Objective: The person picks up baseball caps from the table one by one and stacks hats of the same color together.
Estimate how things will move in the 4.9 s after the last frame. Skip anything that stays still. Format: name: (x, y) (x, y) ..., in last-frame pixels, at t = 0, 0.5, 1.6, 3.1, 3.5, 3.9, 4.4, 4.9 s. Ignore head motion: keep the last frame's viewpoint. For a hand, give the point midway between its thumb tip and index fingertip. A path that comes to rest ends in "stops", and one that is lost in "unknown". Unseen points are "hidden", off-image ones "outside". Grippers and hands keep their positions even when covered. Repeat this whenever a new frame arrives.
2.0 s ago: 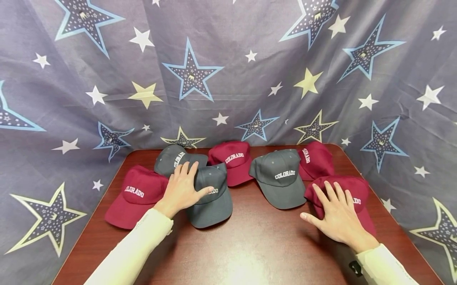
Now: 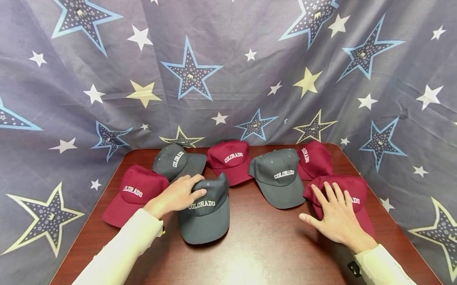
gray Colorado baseball cap: (204, 209) (201, 223) (196, 233) stops
left hand: (200, 187) (199, 199) (196, 207) (192, 198) (193, 200) (187, 201) (183, 203) (184, 204)

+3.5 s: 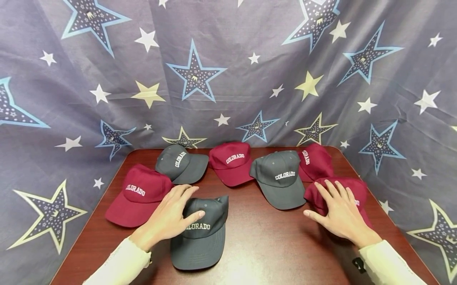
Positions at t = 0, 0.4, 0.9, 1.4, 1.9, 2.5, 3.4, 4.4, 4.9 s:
maroon Colorado baseball cap: (350, 198) (350, 198) (350, 198) (350, 198) (335, 209) (335, 212) (324, 218) (285, 228) (268, 230)
left hand: (196, 199) (190, 200) (186, 202) stops
right hand: (303, 197) (311, 192) (322, 185) (325, 185) (329, 183) (332, 187) (323, 193) (286, 202) (268, 203)

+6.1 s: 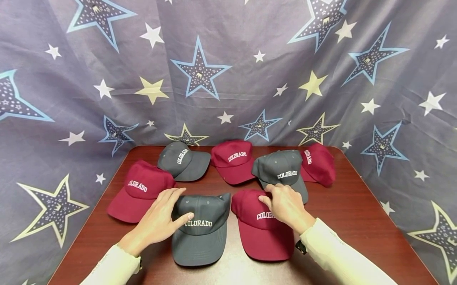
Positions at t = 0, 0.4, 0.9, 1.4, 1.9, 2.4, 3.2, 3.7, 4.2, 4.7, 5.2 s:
gray Colorado baseball cap: (281, 173) (281, 173) (281, 173) (281, 173) (281, 173) (281, 173) (278, 174) (279, 178) (282, 175) (284, 165) (278, 159)
right hand: (257, 194) (259, 193) (266, 188) (277, 175) (278, 170) (275, 163) (271, 163) (273, 165) (278, 160) (283, 150) (279, 142)

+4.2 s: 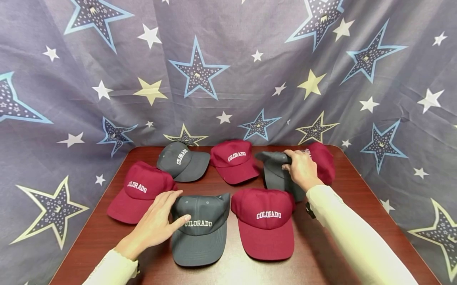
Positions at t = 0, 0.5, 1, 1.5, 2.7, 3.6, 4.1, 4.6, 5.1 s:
gray Colorado baseball cap: (281, 174) (283, 164) (276, 157) (259, 161) (211, 198) (196, 211) (196, 216) (197, 220) (198, 220)
right hand: (277, 159) (281, 149) (277, 141) (260, 143) (210, 176) (191, 188) (188, 197) (185, 204) (186, 203)

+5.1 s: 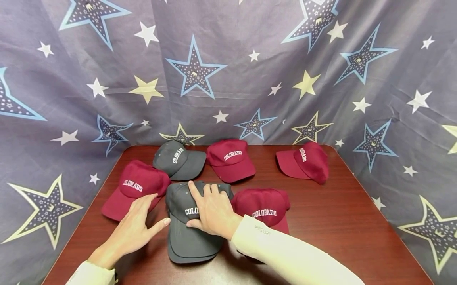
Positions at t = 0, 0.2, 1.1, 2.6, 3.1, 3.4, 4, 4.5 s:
maroon Colorado baseball cap: (131, 190) (131, 190) (131, 190) (131, 190) (131, 190) (131, 190) (143, 195) (143, 196)
left hand: (159, 206) (160, 205) (160, 200) (156, 179) (151, 175) (150, 173) (148, 173) (144, 174)
right hand: (183, 201) (185, 198) (213, 182) (268, 179) (275, 180) (278, 181) (280, 181) (284, 182)

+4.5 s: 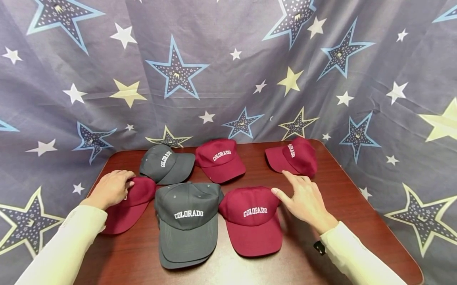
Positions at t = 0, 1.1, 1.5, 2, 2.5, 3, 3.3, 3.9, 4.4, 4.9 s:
maroon Colorado baseball cap: (127, 203) (127, 195) (134, 181) (145, 162) (166, 157) (194, 162) (208, 170) (232, 186) (247, 195) (251, 204)
left hand: (130, 180) (124, 170) (129, 155) (136, 135) (158, 127) (188, 131) (205, 138) (234, 152) (251, 164) (257, 174)

